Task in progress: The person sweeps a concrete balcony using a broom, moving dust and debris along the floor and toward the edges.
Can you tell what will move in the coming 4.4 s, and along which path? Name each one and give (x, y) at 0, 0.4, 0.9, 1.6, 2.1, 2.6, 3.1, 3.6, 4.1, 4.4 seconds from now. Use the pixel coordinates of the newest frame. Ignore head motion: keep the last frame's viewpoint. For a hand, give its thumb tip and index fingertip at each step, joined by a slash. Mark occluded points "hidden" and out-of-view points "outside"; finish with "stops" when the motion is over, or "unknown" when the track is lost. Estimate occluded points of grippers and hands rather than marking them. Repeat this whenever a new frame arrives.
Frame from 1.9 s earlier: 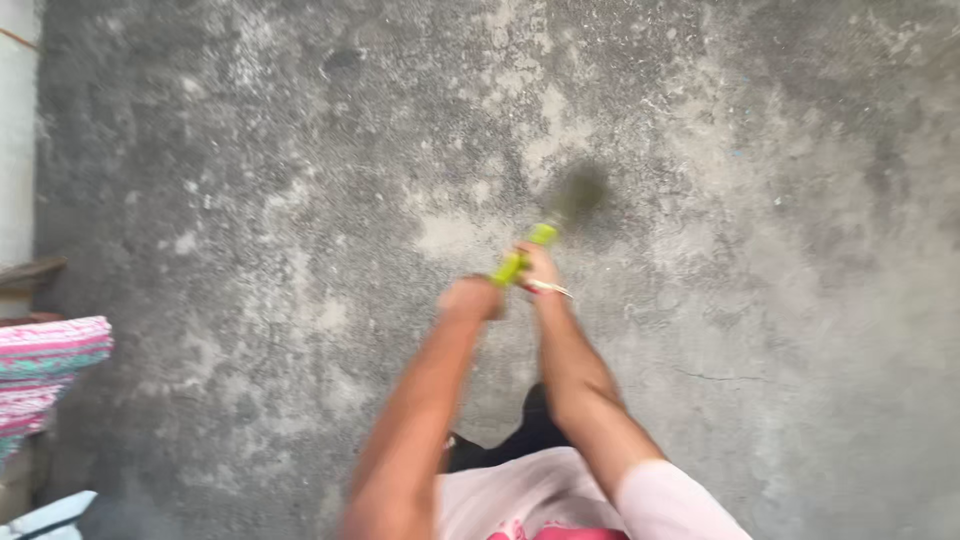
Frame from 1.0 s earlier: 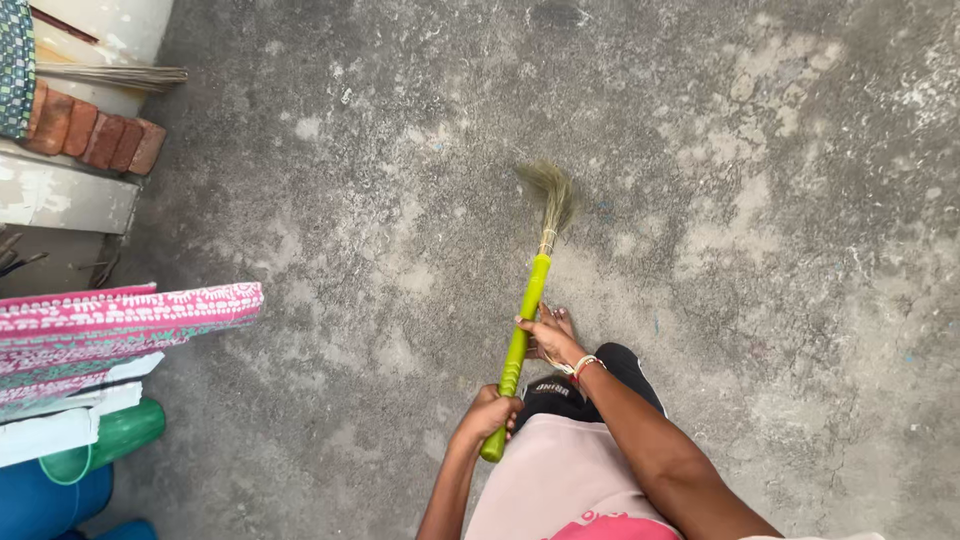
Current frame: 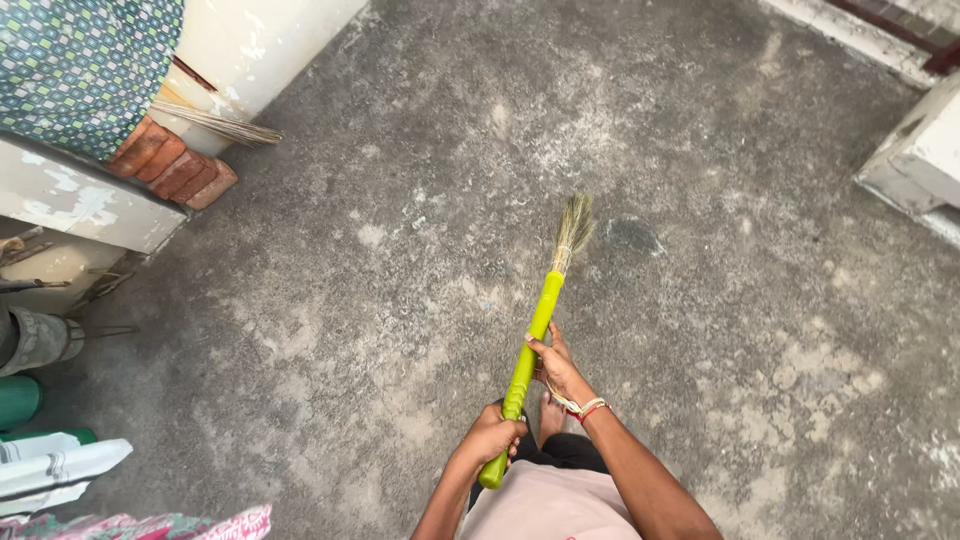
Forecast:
grass broom with lime green handle: (550, 291) (514, 164) (486, 26) outside outside outside outside outside outside outside
left hand: (524, 432)/(519, 430) (490, 283)/(486, 282) (461, 137)/(459, 140) outside outside outside outside outside outside outside
right hand: (528, 342)/(548, 325) (497, 213)/(506, 209) (466, 87)/(465, 95) outside outside outside outside outside outside outside

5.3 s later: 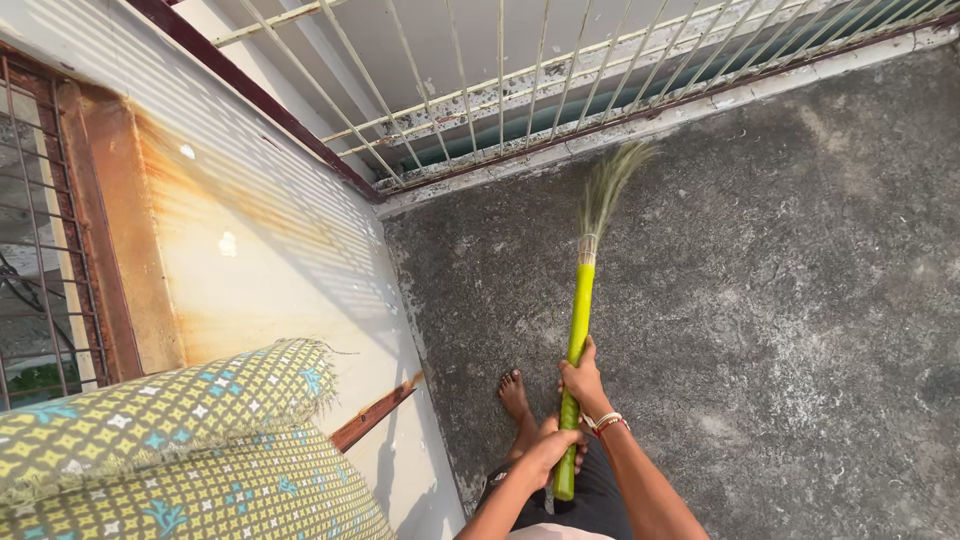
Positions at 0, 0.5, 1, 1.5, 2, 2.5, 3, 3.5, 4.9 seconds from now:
grass broom with lime green handle: (585, 285) (551, 323) (528, 352) (578, 334) (510, 344) (479, 345) (573, 311) (599, 304) (623, 312)
left hand: (582, 437)/(577, 423) (549, 435)/(550, 437) (516, 446)/(516, 448) (480, 467)/(478, 469) (480, 443)/(479, 445) (467, 445)/(464, 448) (457, 460)/(456, 463) (485, 422)/(485, 423) (562, 386)/(559, 390)
right hand: (560, 364)/(585, 337) (549, 387)/(562, 353) (555, 433)/(557, 391) (593, 435)/(600, 387) (531, 417)/(535, 374) (520, 409)/(513, 365) (576, 395)/(588, 354) (601, 372)/(615, 337) (658, 401)/(656, 360)

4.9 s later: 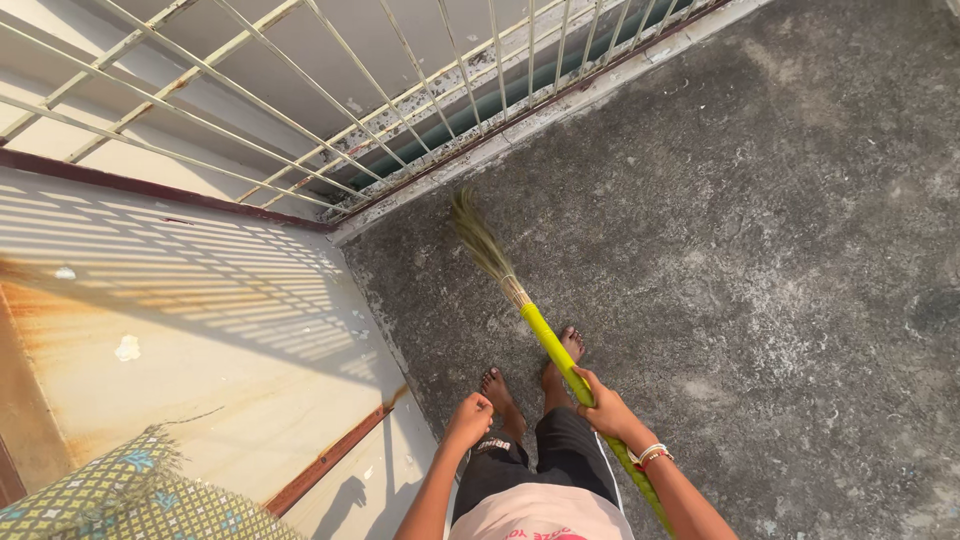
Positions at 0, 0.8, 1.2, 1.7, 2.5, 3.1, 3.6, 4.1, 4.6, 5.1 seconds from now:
grass broom with lime green handle: (538, 322) (603, 309) (596, 342) (604, 327) (442, 394) (391, 401) (435, 349) (483, 382) (538, 298) (493, 301)
left hand: (490, 405)/(490, 408) (491, 424)/(490, 428) (497, 396)/(497, 398) (461, 451)/(462, 454) (403, 536)/(405, 538) (382, 513)/(386, 511) (390, 508)/(394, 509) (413, 470)/(417, 471) (428, 489)/(429, 491) (454, 439)/(457, 438)
right hand: (578, 409)/(576, 365) (626, 404)/(633, 362) (614, 420)/(623, 384) (611, 432)/(625, 387) (483, 471)/(480, 430) (431, 474)/(429, 432) (449, 425)/(460, 389) (518, 456)/(519, 413) (559, 393)/(571, 351) (531, 367)/(528, 329)

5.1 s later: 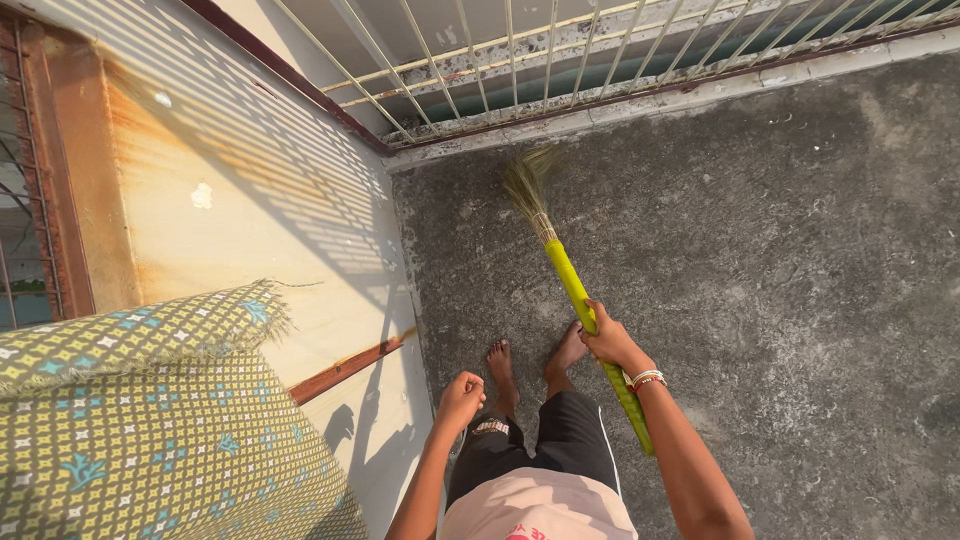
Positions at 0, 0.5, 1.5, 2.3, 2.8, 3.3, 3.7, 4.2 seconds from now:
grass broom with lime green handle: (562, 262) (608, 307) (582, 309) (651, 285) (668, 245) (679, 256) (657, 236) (723, 199)
left hand: (480, 384)/(481, 384) (481, 411)/(480, 415) (493, 386)/(493, 388) (510, 385)/(508, 389) (524, 350)/(523, 353) (531, 310)/(525, 312) (522, 210)/(521, 215) (505, 208)/(503, 213)
right hand: (581, 337)/(588, 301) (622, 403)/(633, 363) (610, 386)/(612, 346) (657, 385)/(671, 343) (668, 322)/(683, 288) (668, 353)/(687, 315) (651, 297)/(665, 279) (679, 271)/(706, 257)

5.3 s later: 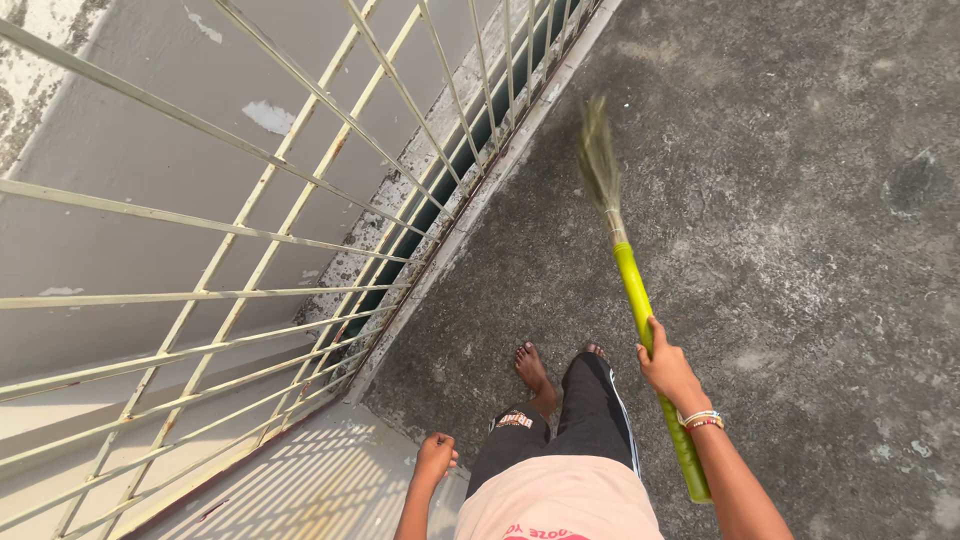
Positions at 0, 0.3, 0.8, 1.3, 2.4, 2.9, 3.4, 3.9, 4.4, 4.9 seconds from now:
grass broom with lime green handle: (629, 267) (622, 289) (753, 149) (690, 160) (771, 85) (665, 112) (731, 64) (771, 33) (767, 59) outside
left hand: (456, 432)/(457, 435) (482, 380)/(484, 385) (539, 351)/(540, 356) (569, 296)/(569, 301) (580, 259)/(576, 265) (592, 141)/(590, 148) (535, 154)/(533, 162) (578, 120)/(574, 128) (614, 114)/(611, 123) (653, 104)/(650, 110)
right hand: (639, 347)/(654, 318) (639, 336)/(647, 314) (733, 216)/(753, 196) (702, 210)/(709, 192) (759, 152)/(772, 135) (684, 166)/(687, 149) (721, 104)/(736, 99) (756, 108)/(776, 89) (764, 112)/(777, 100) (798, 73)/(806, 51)

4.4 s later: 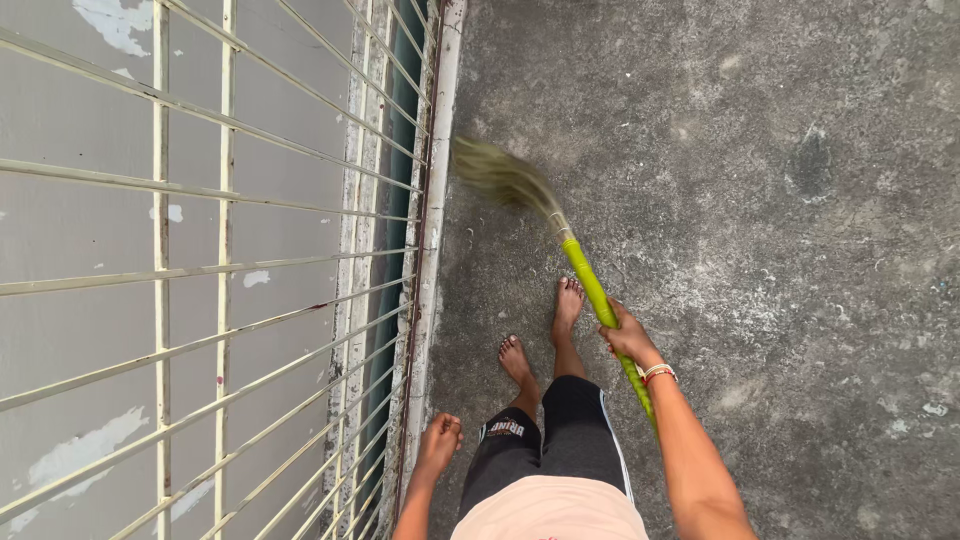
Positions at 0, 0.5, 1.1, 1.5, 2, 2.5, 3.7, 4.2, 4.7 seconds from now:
grass broom with lime green handle: (581, 262) (571, 241) (618, 195) (531, 214) (523, 185) (586, 116) (494, 134) (602, 72) (503, 113)
left hand: (462, 414)/(464, 419) (491, 387)/(493, 388) (487, 422)/(490, 424) (489, 354)/(490, 356) (447, 345)/(448, 347) (391, 246)/(396, 250) (398, 228)/(402, 230) (380, 258)/(381, 265) (406, 198)/(410, 201)
right hand: (599, 330)/(609, 296) (601, 331)/(603, 287) (631, 270)/(644, 233) (561, 284)/(567, 249) (533, 261)/(546, 229) (555, 183)/(582, 160) (502, 207)/(513, 169) (569, 163)/(599, 130) (514, 185)/(523, 148)

